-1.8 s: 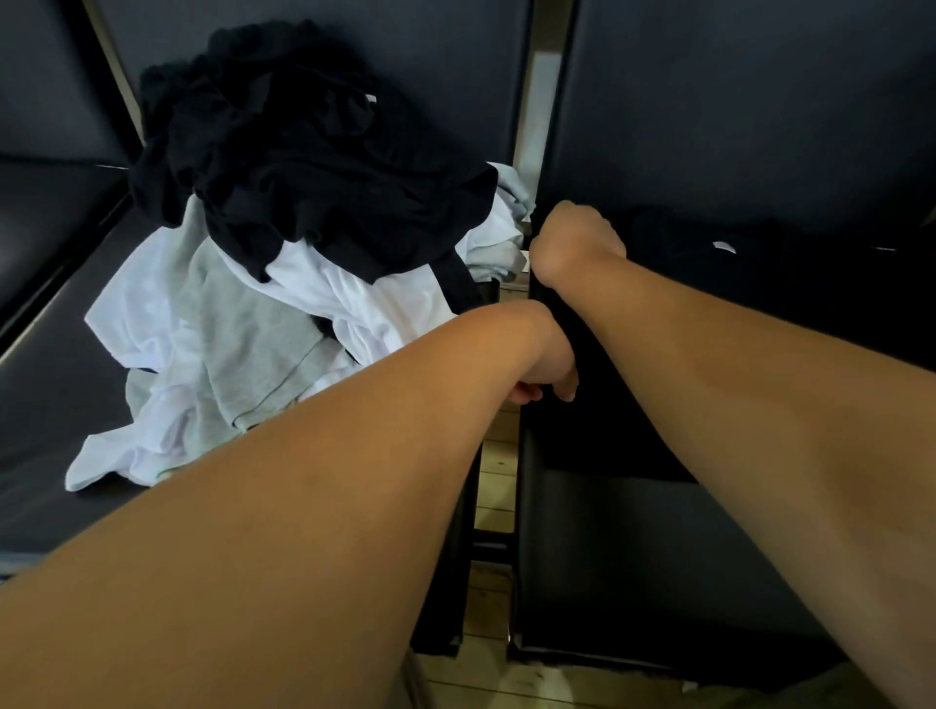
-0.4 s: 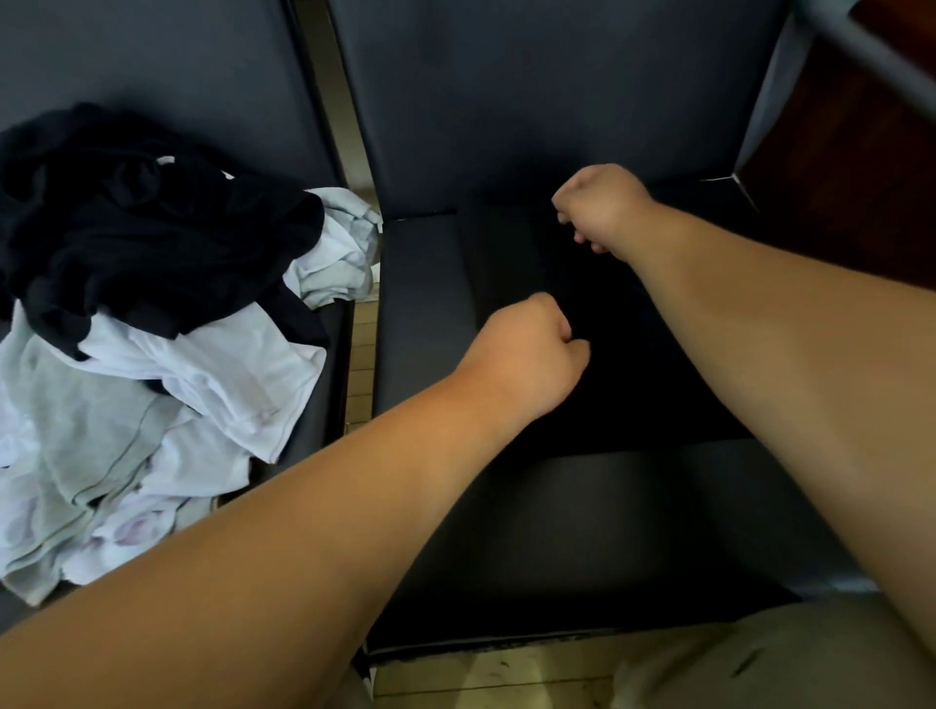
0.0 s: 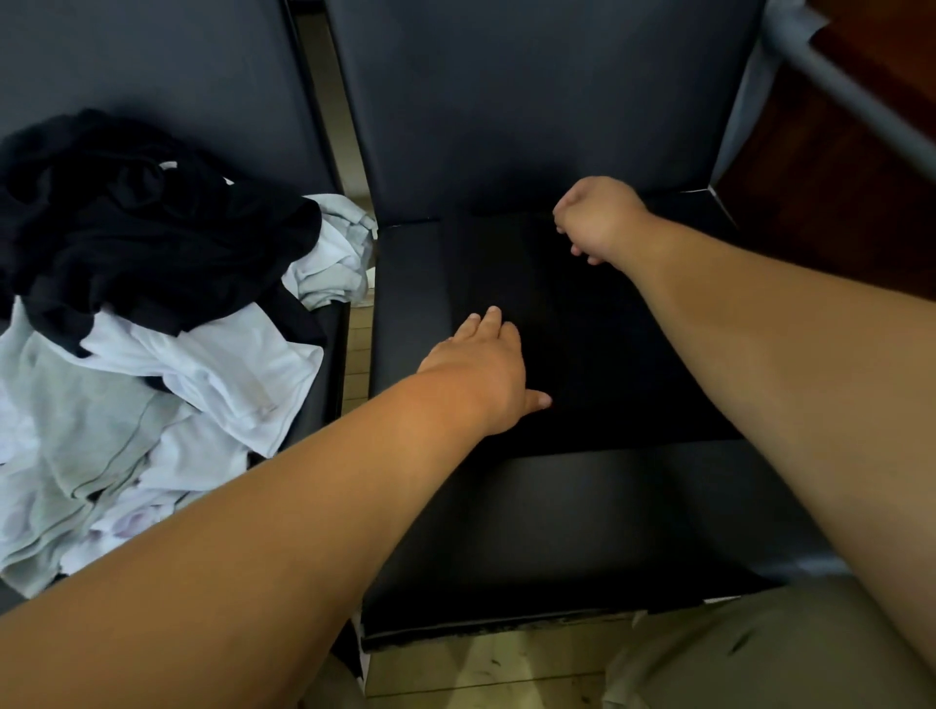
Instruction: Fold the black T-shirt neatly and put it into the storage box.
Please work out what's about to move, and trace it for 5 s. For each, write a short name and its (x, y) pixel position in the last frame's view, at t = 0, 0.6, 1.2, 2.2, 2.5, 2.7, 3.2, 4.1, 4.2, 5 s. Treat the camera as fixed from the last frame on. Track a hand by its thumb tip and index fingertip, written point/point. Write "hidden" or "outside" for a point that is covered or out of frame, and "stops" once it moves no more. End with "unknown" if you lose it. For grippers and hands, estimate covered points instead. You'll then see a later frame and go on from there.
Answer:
black sleeveless T-shirt: (585, 336) (552, 348) (536, 339) (441, 341) (438, 351) (432, 354) (432, 354) (451, 440) (456, 452) (482, 348)
left hand: (545, 395)/(506, 316) (537, 397)/(532, 345) (638, 434)/(701, 370) (432, 443)/(445, 428) (409, 457)/(418, 461) (405, 466)/(392, 483) (418, 394)/(362, 419) (423, 443)/(423, 443) (436, 445)/(424, 453) (426, 277)/(427, 274)
right hand: (569, 215)/(554, 224) (635, 226)/(641, 235) (622, 236)/(632, 241) (465, 187)/(453, 184) (455, 206)/(423, 191) (443, 204)/(429, 183) (471, 223)/(458, 237) (545, 461)/(536, 466) (559, 455)/(547, 464) (540, 307)/(555, 287)

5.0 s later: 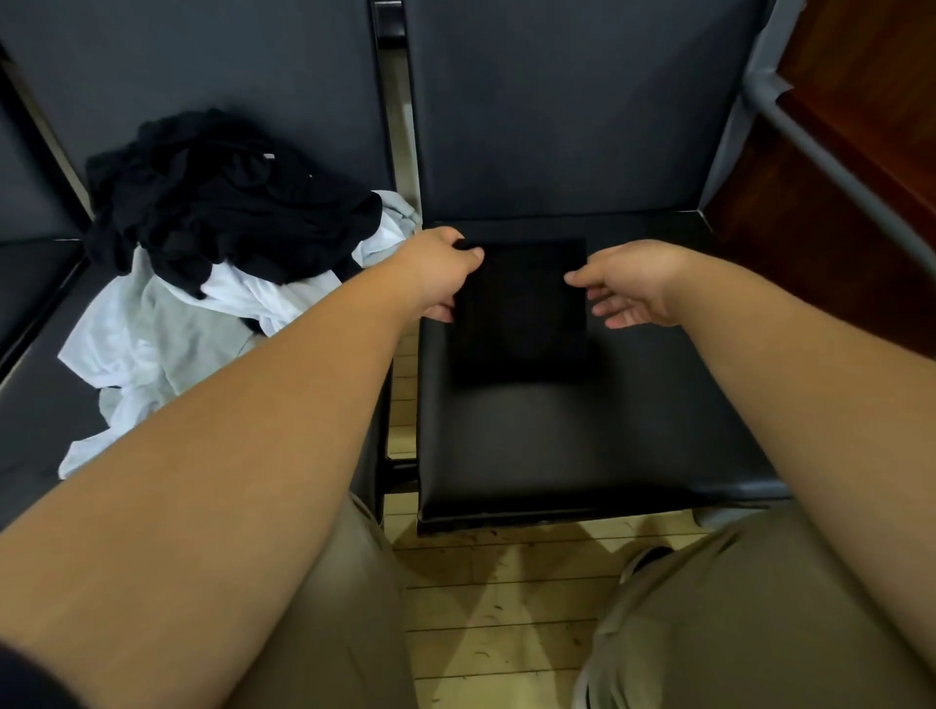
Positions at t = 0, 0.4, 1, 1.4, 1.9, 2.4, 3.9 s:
black sleeveless T-shirt: (519, 310) (516, 301) (516, 306) (515, 309) (524, 275) (601, 261) outside
left hand: (481, 252)/(477, 253) (472, 251)/(464, 251) (473, 297)/(457, 293) (491, 291)/(453, 296) (501, 262)/(471, 255) (570, 230)/(556, 212) outside
right hand: (566, 281)/(576, 270) (556, 270)/(564, 254) (552, 283)/(567, 285) (537, 289)/(559, 293) (563, 257)/(569, 255) (647, 194)/(641, 218) outside

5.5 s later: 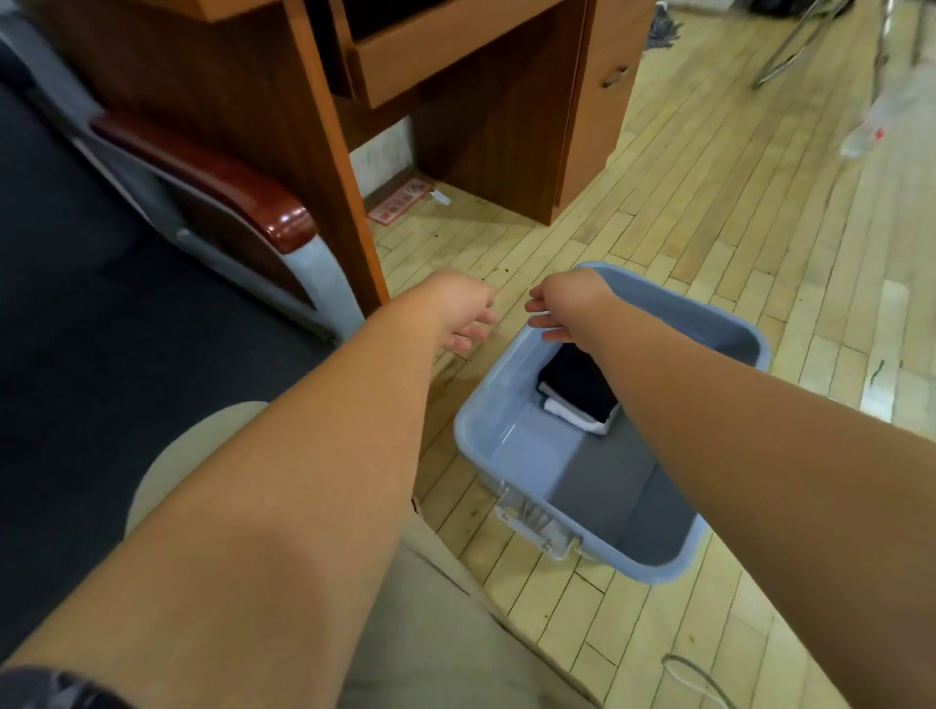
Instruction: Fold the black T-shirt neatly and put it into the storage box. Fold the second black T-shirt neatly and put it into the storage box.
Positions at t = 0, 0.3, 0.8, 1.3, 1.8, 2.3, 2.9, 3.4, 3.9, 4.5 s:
left hand: (484, 298)/(489, 303) (332, 279)/(339, 290) outside outside outside outside outside outside outside outside
right hand: (537, 294)/(533, 297) (390, 269)/(368, 280) outside outside outside outside outside outside outside outside

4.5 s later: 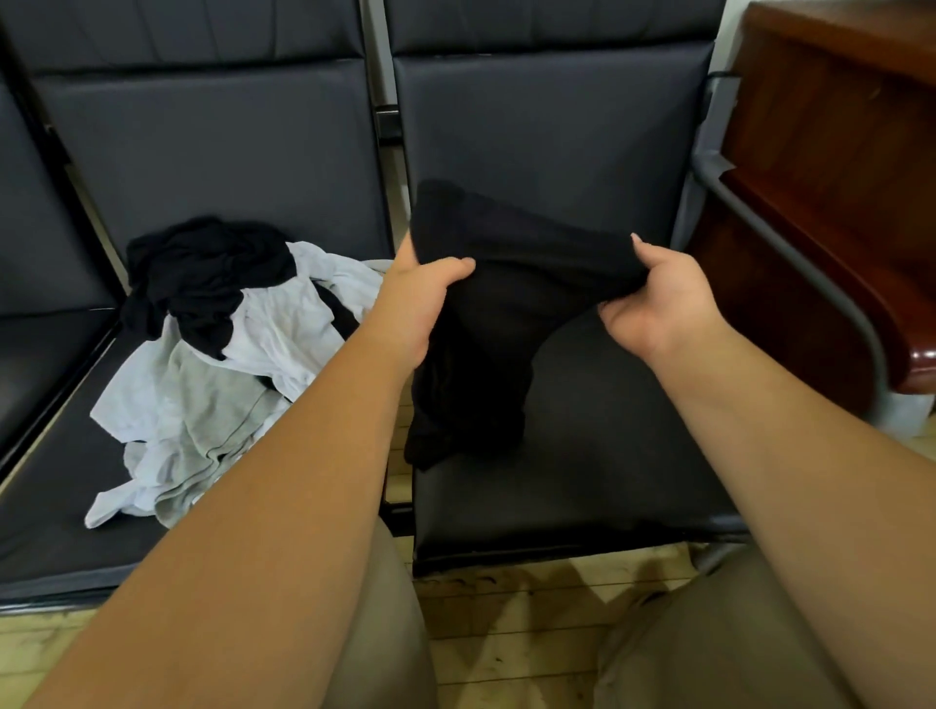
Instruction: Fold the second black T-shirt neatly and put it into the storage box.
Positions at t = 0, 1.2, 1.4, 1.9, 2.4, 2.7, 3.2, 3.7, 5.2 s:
black sleeveless T-shirt: (497, 307) (543, 370) (532, 392) (532, 392) (544, 392) (532, 363) (523, 355) (534, 364) (685, 282)
left hand: (473, 269)/(455, 224) (486, 308)/(494, 274) (467, 313)/(437, 261) (517, 500)/(517, 458) (544, 354)/(541, 355) (536, 282)/(528, 286) (433, 237)/(433, 248) (447, 254)/(443, 268) outside
right hand: (619, 243)/(601, 239) (620, 254)/(584, 259) (604, 300)/(609, 303) (582, 415)/(570, 404) (554, 389)/(565, 399) (602, 363)/(591, 370) (581, 349)/(588, 349) (619, 351)/(632, 358) outside

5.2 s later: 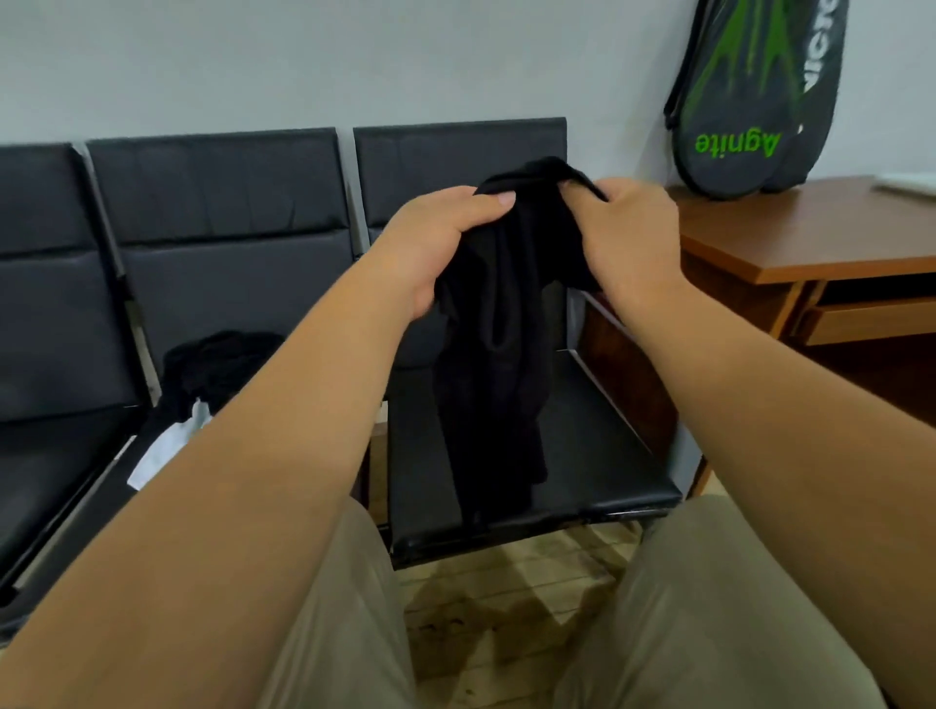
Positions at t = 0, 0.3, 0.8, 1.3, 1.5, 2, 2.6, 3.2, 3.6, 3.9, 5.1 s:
black sleeveless T-shirt: (500, 329) (497, 389) (500, 346) (499, 269) (493, 265) (511, 424) (509, 431) (513, 466) (515, 474) (510, 480) (506, 463)
left hand: (513, 207)/(513, 223) (456, 285)/(445, 265) (318, 219)/(336, 225) (326, 68)/(361, 90) (339, 78)/(375, 93) (379, 239)/(385, 253) (380, 327)/(379, 331) (402, 371)/(394, 370) (391, 386)/(386, 372) (450, 411)/(434, 398) (459, 396)/(443, 379)
right hand: (573, 178)/(603, 232) (623, 218)/(646, 234) (692, 199)/(689, 224) (745, 74)/(699, 100) (761, 62)/(739, 93) (687, 244)/(676, 246) (636, 300)/(632, 295) (585, 355)/(596, 353) (583, 371)/(587, 352) (545, 396)/(559, 380) (521, 385)/(544, 368)

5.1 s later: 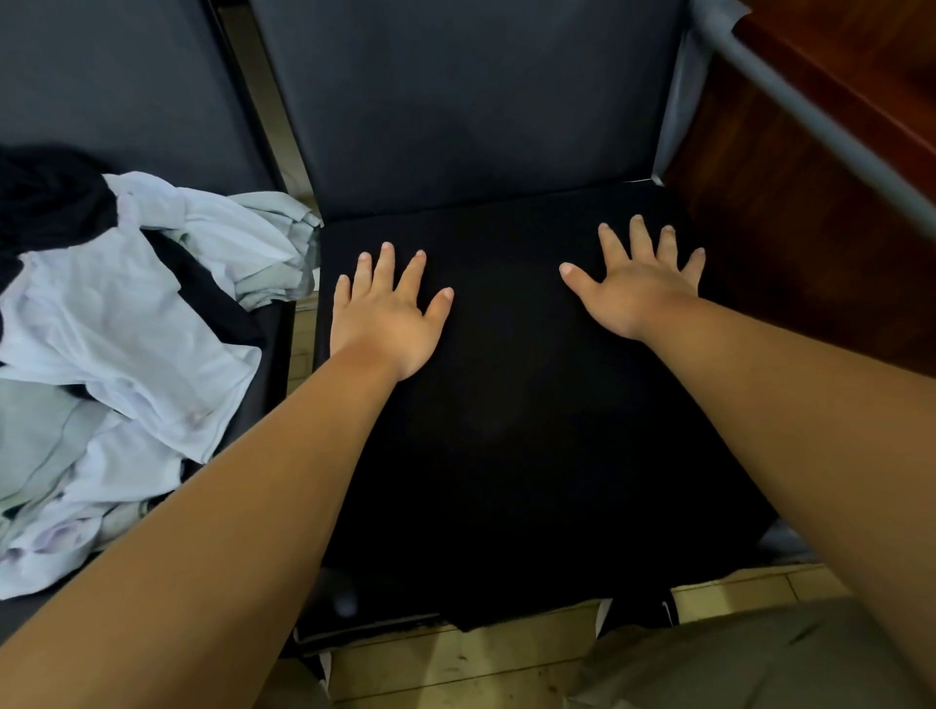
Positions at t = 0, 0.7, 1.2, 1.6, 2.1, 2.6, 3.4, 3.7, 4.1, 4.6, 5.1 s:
black sleeveless T-shirt: (526, 402) (526, 390) (540, 408) (540, 408) (545, 420) (553, 480) (635, 529) (561, 372) (523, 320) stops
left hand: (445, 288)/(416, 248) (458, 312)/(427, 268) (536, 513)/(527, 556) (513, 701)/(451, 638) (517, 649)/(480, 622) outside/(532, 708) (478, 347)/(492, 372) (456, 198)/(462, 206) (453, 186)/(450, 192) (461, 243)/(451, 236) (598, 365)/(615, 346)
right hand: (564, 265)/(609, 226) (568, 282)/(618, 246) (701, 447)/(688, 476) (689, 643)/(690, 636) (670, 621)/(676, 577) outside/(681, 647) (775, 303)/(839, 327) (664, 186)/(697, 186) (585, 175)/(594, 174) (590, 230)/(576, 222) (648, 310)/(651, 311)

